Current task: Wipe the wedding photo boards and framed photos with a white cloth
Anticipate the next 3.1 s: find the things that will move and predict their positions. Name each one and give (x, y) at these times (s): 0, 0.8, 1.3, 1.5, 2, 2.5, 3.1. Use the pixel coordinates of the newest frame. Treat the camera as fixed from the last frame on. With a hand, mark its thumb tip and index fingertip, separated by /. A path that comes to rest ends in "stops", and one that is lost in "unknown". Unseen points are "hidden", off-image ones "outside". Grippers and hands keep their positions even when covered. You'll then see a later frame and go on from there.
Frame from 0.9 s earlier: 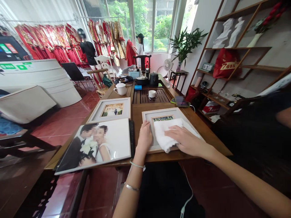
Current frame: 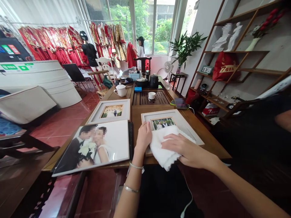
white cloth: (167, 145) (177, 112) (157, 117) (162, 129) (163, 118) (169, 130) (202, 135)
left hand: (148, 123)/(153, 125) (146, 133)/(151, 124) (147, 131)/(153, 124) (147, 130)/(152, 125) (146, 131)/(152, 127) (146, 130)/(148, 124) (145, 126)/(138, 118)
right hand: (182, 154)/(162, 152) (182, 118)/(174, 113) (161, 125)/(152, 122) (171, 134)/(158, 134) (163, 123)/(155, 120) (181, 133)/(168, 136) (214, 144)/(199, 139)

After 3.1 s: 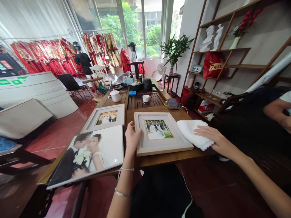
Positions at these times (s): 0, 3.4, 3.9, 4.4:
wooden frame with green garden wedding photo: (159, 129) (115, 114) (111, 116) (111, 116)
wooden frame with golden-toned wedding photo: (107, 117) hidden hidden (152, 114)
right hand: (207, 140)/(193, 136) (128, 114)/(128, 114) (128, 119)/(128, 118) (173, 121)/(165, 117)

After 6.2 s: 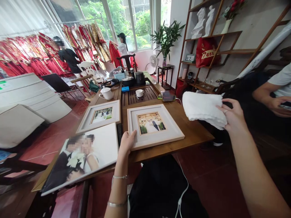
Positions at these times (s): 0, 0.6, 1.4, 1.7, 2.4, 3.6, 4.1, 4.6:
white cloth: (205, 108) (170, 123) (172, 125) (172, 126) (178, 118) (176, 120) (178, 117) (171, 126)
left hand: (136, 131)/(134, 134) (150, 130)/(148, 124) (164, 118)/(160, 113) (162, 119)/(158, 121) (168, 114)/(163, 109) (169, 115)/(161, 108) (174, 120)/(162, 113) (137, 131)/(132, 126)
right hand: (213, 104)/(217, 97) (173, 117)/(179, 114) (180, 111)/(181, 112) (178, 113)/(181, 111) unknown

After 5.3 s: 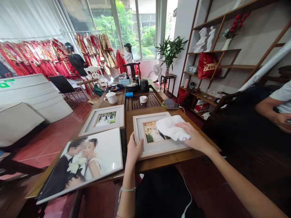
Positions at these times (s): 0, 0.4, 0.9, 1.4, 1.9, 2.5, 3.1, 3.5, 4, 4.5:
white cloth: (173, 128) (180, 115) (168, 119) (165, 115) (177, 140) (165, 115) (177, 148) (171, 129) (168, 128) (169, 132)
right hand: (184, 138)/(173, 129) (183, 120)/(180, 111) (171, 127)/(166, 119) (166, 123)/(159, 116) (185, 149)/(168, 140) (167, 124)/(157, 117) (188, 160)/(168, 149) (177, 139)/(162, 129) (158, 131)/(162, 127) (172, 138)/(164, 132)

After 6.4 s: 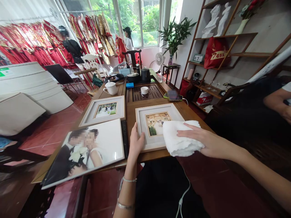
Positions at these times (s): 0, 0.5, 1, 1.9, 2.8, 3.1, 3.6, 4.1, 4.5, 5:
white cloth: (183, 137) (169, 113) (177, 137) (158, 119) (148, 113) (149, 117) (170, 144) (165, 126) (161, 143) (183, 123)
left hand: (142, 132)/(137, 121) (142, 132)/(137, 122) (143, 132)/(138, 122) (143, 130)/(144, 120) (143, 130)/(143, 119) (143, 129)/(142, 119) (143, 128)/(143, 119) (140, 124)/(142, 119) (143, 124)/(143, 118) (142, 131)/(145, 119)
right hand: (201, 145)/(177, 136) (179, 120)/(166, 110) (195, 143)/(174, 137) (168, 125)/(153, 121) (156, 116)/(141, 114) (158, 119)/(144, 120) (189, 145)/(163, 148) (177, 132)/(157, 128) (176, 150)/(151, 152) (198, 131)/(177, 125)

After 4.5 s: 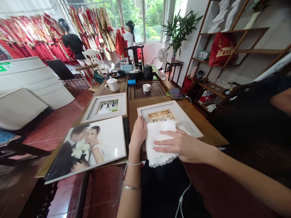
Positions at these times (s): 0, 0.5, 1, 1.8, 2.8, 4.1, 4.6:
white cloth: (164, 142) (186, 122) (174, 105) (178, 108) (186, 124) (184, 130) (166, 107)
left hand: (145, 122)/(145, 116) (144, 128)/(147, 117) stops
right hand: (179, 149)/(154, 150) (202, 130)/(180, 124) (182, 110)/(169, 105) (187, 112)/(174, 108) (201, 127)/(182, 124) (199, 132)/(178, 126) (174, 112)/(160, 108)

